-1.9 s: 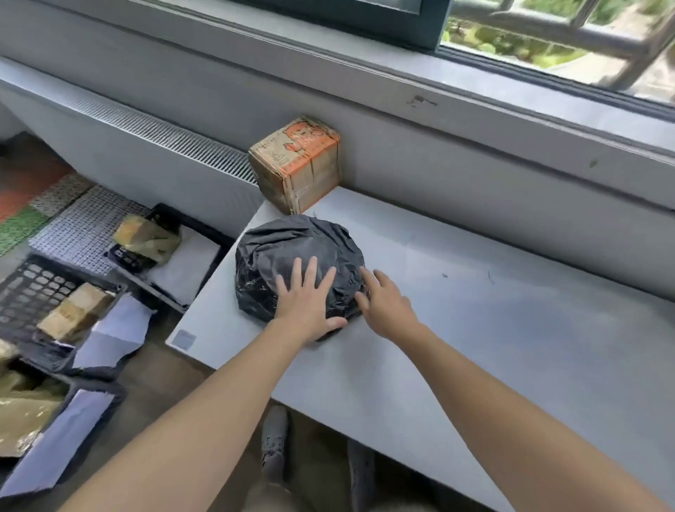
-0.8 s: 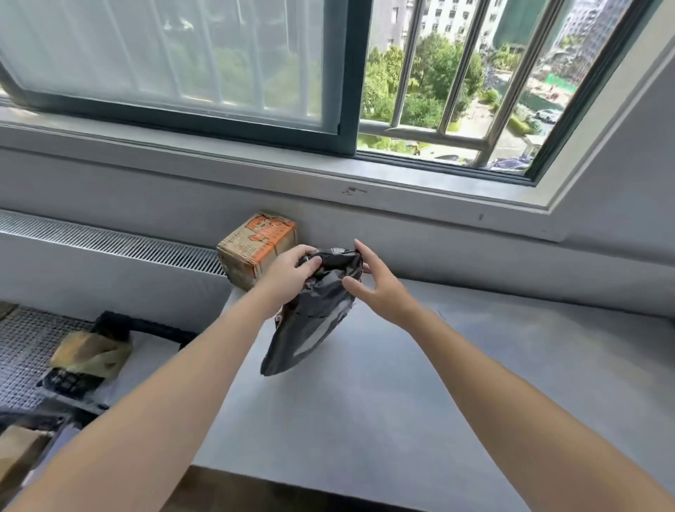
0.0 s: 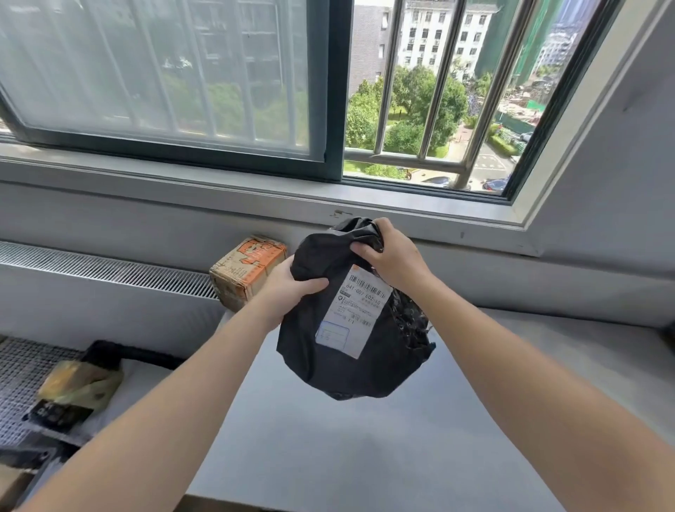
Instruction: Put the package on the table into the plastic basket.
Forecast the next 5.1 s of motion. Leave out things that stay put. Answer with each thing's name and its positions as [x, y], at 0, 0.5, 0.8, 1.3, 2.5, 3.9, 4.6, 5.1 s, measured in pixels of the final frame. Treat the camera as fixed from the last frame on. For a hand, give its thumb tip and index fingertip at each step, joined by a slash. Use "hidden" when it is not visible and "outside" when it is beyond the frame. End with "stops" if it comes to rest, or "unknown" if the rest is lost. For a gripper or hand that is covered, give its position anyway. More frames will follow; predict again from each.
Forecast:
black plastic mailer package: [353, 314] [355, 264] [360, 255] [366, 248] [349, 232] outside outside outside
left hand: [329, 283]/[323, 263] [312, 250]/[305, 238] [323, 235]/[288, 212] [336, 236]/[284, 189] [312, 223]/[250, 163] outside outside outside
right hand: [352, 242]/[367, 236] [379, 231]/[405, 204] [373, 230]/[405, 198] [376, 222]/[410, 191] [364, 235]/[392, 166] outside outside outside

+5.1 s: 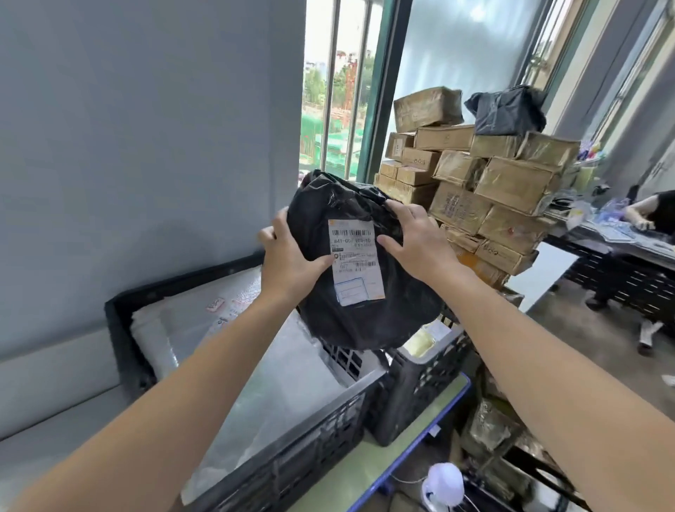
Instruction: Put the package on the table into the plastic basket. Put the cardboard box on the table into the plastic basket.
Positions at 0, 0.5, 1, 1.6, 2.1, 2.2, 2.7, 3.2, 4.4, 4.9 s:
black plastic mailer package: [361, 263] [383, 305] [381, 328] [373, 334] [362, 323] [362, 323] [362, 323] hidden hidden hidden
left hand: [335, 256]/[291, 209] [399, 288]/[360, 288] [401, 322]/[365, 284] [404, 347]/[368, 297] [405, 338]/[365, 295] [405, 327]/[366, 288] [333, 342]/[279, 302] unknown
right hand: [380, 234]/[391, 199] [407, 270]/[396, 248] [402, 295]/[385, 277] [410, 332]/[374, 297] [416, 328]/[376, 289] [411, 322]/[375, 282] [350, 324]/[325, 272] outside unknown

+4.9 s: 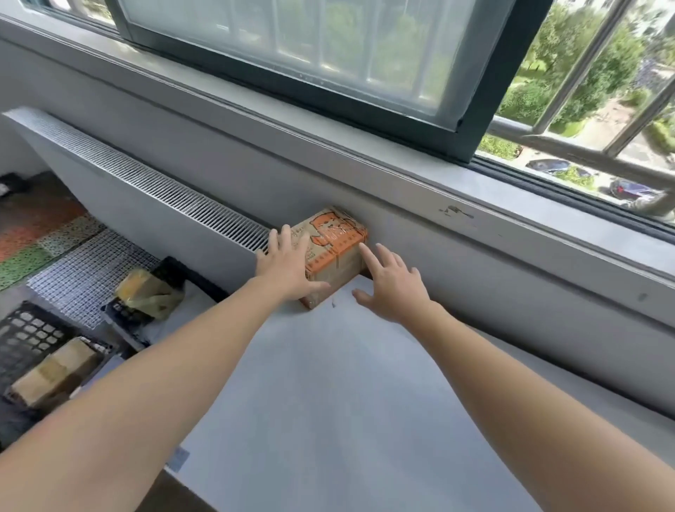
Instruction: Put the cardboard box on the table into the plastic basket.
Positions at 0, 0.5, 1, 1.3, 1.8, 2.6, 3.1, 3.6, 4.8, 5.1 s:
orange-printed cardboard box: [328, 253] [333, 258] [442, 277] [538, 315] [621, 368] [622, 399] [559, 445] [605, 345] outside outside
left hand: [330, 284]/[302, 228] [344, 269]/[319, 225] [453, 281]/[406, 261] [537, 325]/[520, 332] outside/[553, 323] outside/[593, 333] [636, 434]/[624, 406] [556, 321]/[504, 299] outside outside
right hand: [352, 288]/[363, 239] [362, 284]/[376, 243] [478, 293]/[500, 281] [627, 341]/[555, 339] outside outside outside/[639, 383] [622, 449]/outside outside outside

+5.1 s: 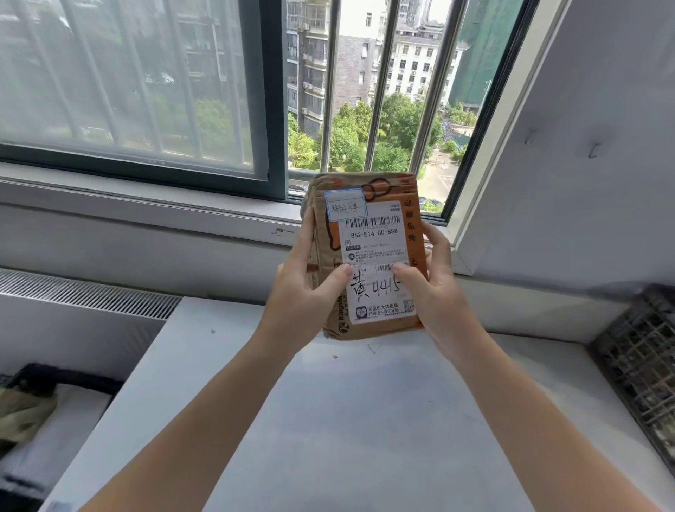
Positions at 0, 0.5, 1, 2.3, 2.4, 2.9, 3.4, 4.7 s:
orange-printed cardboard box: [365, 255] [372, 255] [404, 271] outside outside outside outside outside
left hand: [344, 265]/[320, 204] [348, 265]/[324, 201] [383, 277]/[373, 226] outside outside outside outside outside
right hand: [392, 264]/[409, 222] [402, 266]/[418, 217] [433, 273]/[444, 237] outside outside outside outside outside

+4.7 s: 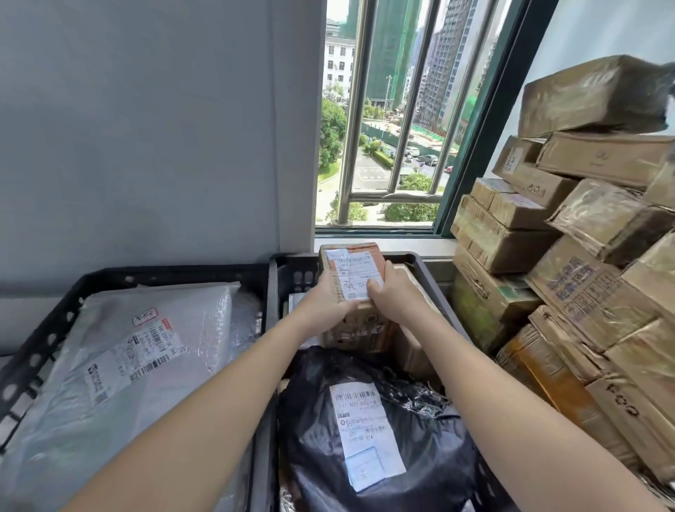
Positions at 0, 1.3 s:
orange-printed cardboard box: [355, 293] [319, 295]
left hand: [356, 301]/[342, 269] [320, 304]/[296, 265]
right hand: [371, 278]/[383, 267] [322, 280]/[337, 249]

